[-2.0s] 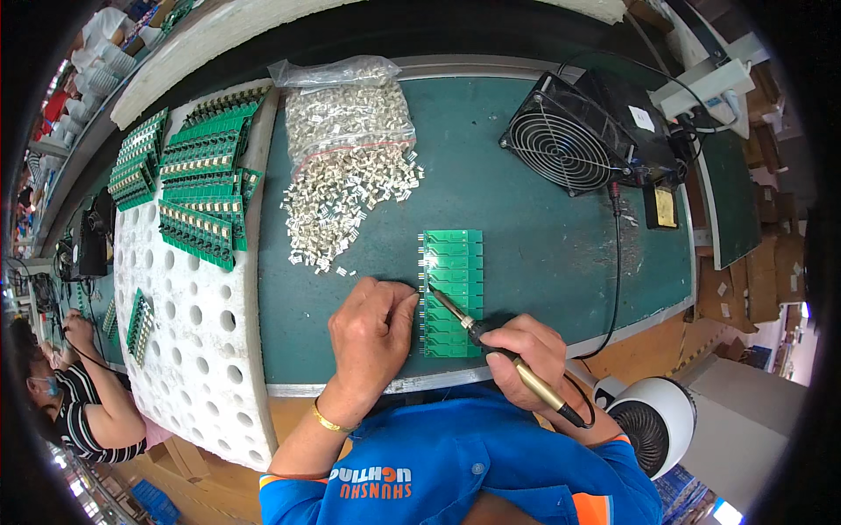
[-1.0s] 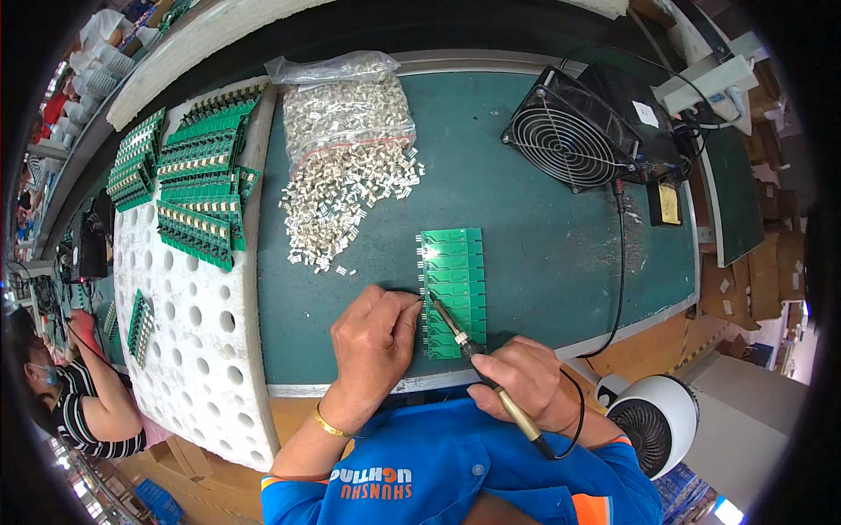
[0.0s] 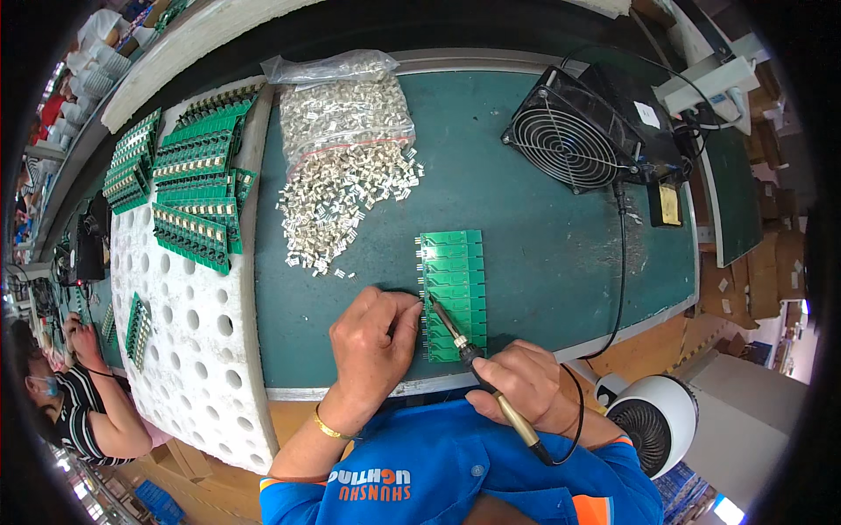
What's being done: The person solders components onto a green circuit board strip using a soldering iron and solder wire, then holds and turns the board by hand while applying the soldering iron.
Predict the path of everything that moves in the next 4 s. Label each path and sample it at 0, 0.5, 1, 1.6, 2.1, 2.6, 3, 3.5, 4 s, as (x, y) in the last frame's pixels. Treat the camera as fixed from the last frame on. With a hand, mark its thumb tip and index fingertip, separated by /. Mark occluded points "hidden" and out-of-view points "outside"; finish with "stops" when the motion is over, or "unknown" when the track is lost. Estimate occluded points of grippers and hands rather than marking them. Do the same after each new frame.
gold and black soldering iron: (488, 375) (500, 377) (504, 371) (519, 362) (519, 349) (520, 343) (525, 334) (523, 336) (562, 347)
thin solder wire: (420, 301) (408, 303) (412, 307) (416, 306) (417, 305) (416, 306) (416, 307) (416, 306) (405, 307)
left hand: (412, 305)/(410, 306) (400, 309)/(396, 312) (404, 312)/(397, 315) (406, 312)/(400, 315) (408, 312)/(401, 315) (408, 313)/(401, 316) (409, 313)/(402, 316) (408, 313)/(401, 317) (400, 312)/(388, 318)
right hand: (459, 396)/(478, 363) (476, 394)/(490, 367) (488, 386)/(498, 362) (506, 375)/(502, 360) (508, 360)/(503, 348) (511, 354)/(504, 339) (516, 347)/(507, 336) (517, 352)/(509, 336) (548, 368)/(553, 342)

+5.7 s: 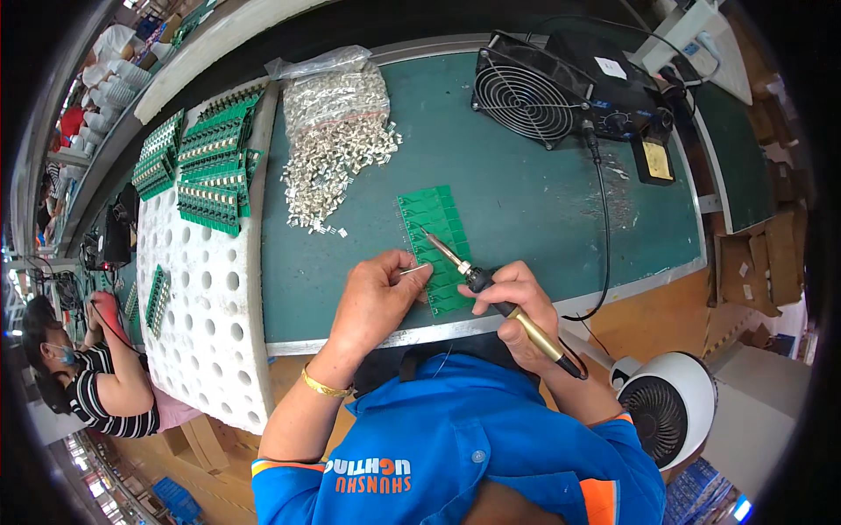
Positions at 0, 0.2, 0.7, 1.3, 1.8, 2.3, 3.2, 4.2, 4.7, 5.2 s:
green circuit board panel: (438, 248) (424, 229) (391, 218) (372, 222) (363, 218) (325, 206) (331, 206) (341, 214) (345, 217) (349, 217)
gold and black soldering iron: (498, 298) (531, 315) (530, 338) (519, 338) (513, 337) (498, 332) (506, 334) (515, 333) (503, 332) (521, 321)
thin solder wire: (411, 269) (401, 257) (374, 256) (360, 267) (352, 266) (327, 260) (331, 263) (320, 251) (329, 256) (332, 256)
left hand: (421, 266)/(419, 272) (415, 256)/(409, 266) (384, 253)/(375, 263) (374, 261)/(365, 268) (366, 260)/(358, 265) (341, 252)/(330, 258) (345, 252)/(336, 259) (331, 255)/(331, 255) (341, 257)/(340, 257) (346, 257)/(344, 257)
right hand: (498, 340)/(481, 296) (550, 341)/(518, 306) (558, 362)/(520, 339) (556, 367)/(511, 340) (537, 364)/(501, 338) (517, 365)/(491, 332) (514, 368)/(496, 336) (553, 359)/(511, 329) (534, 361)/(493, 329) unknown

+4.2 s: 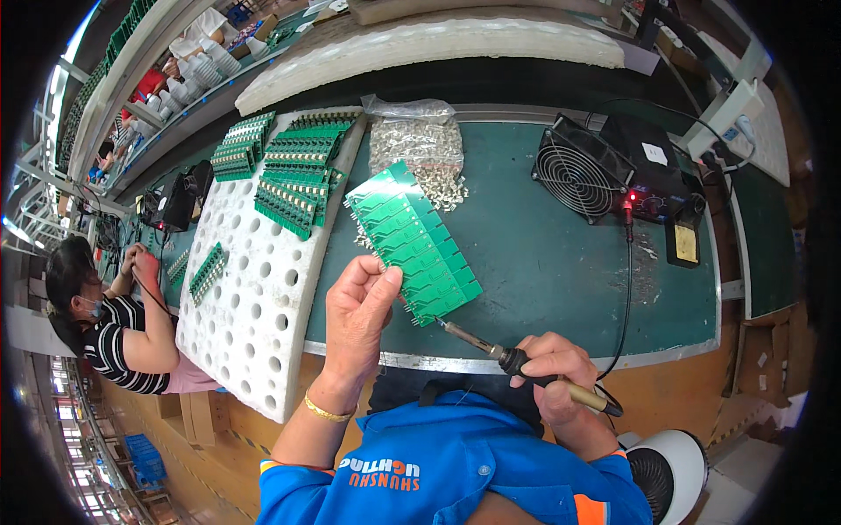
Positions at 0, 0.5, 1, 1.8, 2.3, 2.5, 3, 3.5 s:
green circuit board panel: (414, 243) (418, 247) (422, 248) (444, 258) (457, 273) (459, 275) (466, 282) (445, 250)
gold and black soldering iron: (530, 369) (520, 366) (537, 361) (561, 353) (551, 353) (552, 348) (556, 341) (571, 330)
thin solder wire: (385, 269) (392, 275) (395, 275) (412, 277) (421, 284) (423, 283) hidden hidden
left hand: (394, 274)/(393, 275) (402, 278)/(400, 278) (406, 279)/(404, 279) (415, 281)/(419, 281) (429, 286)/(434, 289) (433, 285)/(437, 289) (443, 292)/(444, 297) (426, 270)/(421, 273)

